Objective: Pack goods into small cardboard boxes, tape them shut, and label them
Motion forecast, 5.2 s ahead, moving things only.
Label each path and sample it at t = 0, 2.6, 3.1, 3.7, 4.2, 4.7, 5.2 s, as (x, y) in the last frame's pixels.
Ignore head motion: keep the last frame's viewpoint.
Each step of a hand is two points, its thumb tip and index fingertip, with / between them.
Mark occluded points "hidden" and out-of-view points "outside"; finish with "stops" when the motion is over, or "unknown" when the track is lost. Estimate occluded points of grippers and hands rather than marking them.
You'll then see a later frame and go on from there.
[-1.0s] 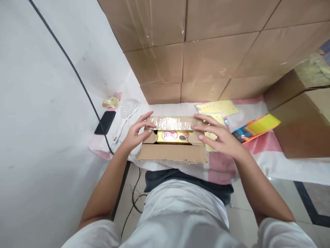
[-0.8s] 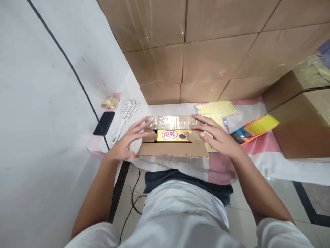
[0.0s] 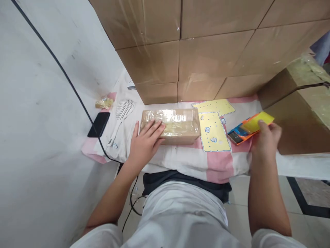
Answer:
small taped cardboard box: (171, 126) (160, 122) (160, 122) (160, 122) (165, 125) (166, 123) (165, 121)
tape dispenser with yellow roll: (250, 128) (239, 131) (239, 124) stops
strip of clear tape: hidden (211, 154) (181, 133) (153, 129) (135, 117) (142, 115) hidden
left hand: (163, 138)/(166, 126) (218, 154)/(214, 154) (184, 127)/(178, 120) (152, 131)/(147, 125) (140, 116)/(142, 113) (143, 122)/(143, 113) (140, 120)/(139, 112)
right hand: (257, 120)/(260, 121) (274, 114)/(247, 119) (261, 113)/(256, 119) (158, 124)/(162, 131) (132, 114)/(140, 118) (145, 115)/(150, 117) (177, 129)/(174, 100)

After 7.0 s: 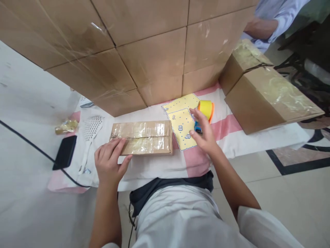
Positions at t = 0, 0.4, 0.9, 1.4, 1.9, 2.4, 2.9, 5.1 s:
small taped cardboard box: (142, 138) (141, 138) (141, 138) (140, 138) (138, 137) (136, 137) (134, 136) (282, 119)
tape dispenser with yellow roll: (204, 114) (206, 113) (207, 107) (213, 107) stops
small blue and white sticker: hidden hidden hidden hidden (183, 123) (161, 138) (161, 136) hidden
left hand: (132, 153)/(126, 138) (131, 153)/(126, 142) (132, 152)/(126, 142) (131, 152)/(126, 142) (126, 152)/(121, 141) (116, 154)/(114, 143) (117, 154)/(116, 144) (134, 155)/(133, 143)
right hand: (189, 132)/(193, 110) (199, 126)/(200, 109) (207, 117)/(209, 98) (201, 113)/(192, 104) (184, 121)/(186, 117) (186, 128)/(179, 127) (164, 134)/(163, 128) (254, 141)/(322, 138)

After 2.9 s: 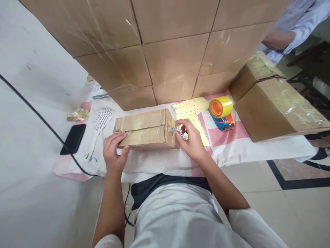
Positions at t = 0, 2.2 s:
small taped cardboard box: (146, 130) (294, 132)
left hand: (129, 145)/(127, 136) (144, 147)/(145, 136)
right hand: (176, 131)/(175, 125) (261, 149)/outside

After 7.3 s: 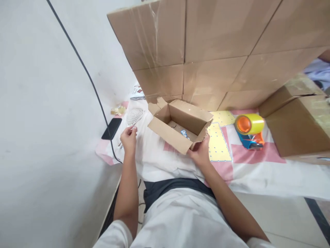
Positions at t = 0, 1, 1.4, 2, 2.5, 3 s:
small crumpled scrap of tape: (134, 127) (189, 161) (194, 161) (197, 160) (219, 172) (279, 154)
left hand: (136, 128)/(135, 128) (192, 164)/(190, 164) (196, 163)/(194, 161) (199, 164)/(197, 162) (220, 172)/(211, 175) (210, 168)/(202, 170)
right hand: (184, 146)/(201, 129) (188, 185)/(190, 178) (196, 184)/(194, 185) (202, 181)/(200, 183) (222, 179)/(220, 177) (281, 156)/(276, 157)

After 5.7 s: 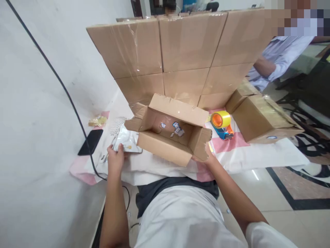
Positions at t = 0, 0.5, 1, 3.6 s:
cardboard box with torn flaps: hidden (159, 142) (158, 151) (174, 140)
left hand: (118, 145)/(111, 144) (171, 148)/(169, 133) unknown

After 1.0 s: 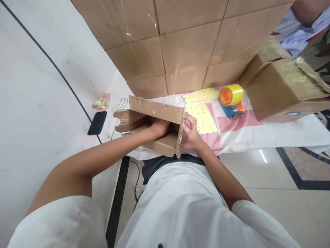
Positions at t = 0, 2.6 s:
cardboard box with torn flaps: (153, 126) (166, 118)
right hand: (174, 141)/(183, 124) (177, 142)/(194, 117)

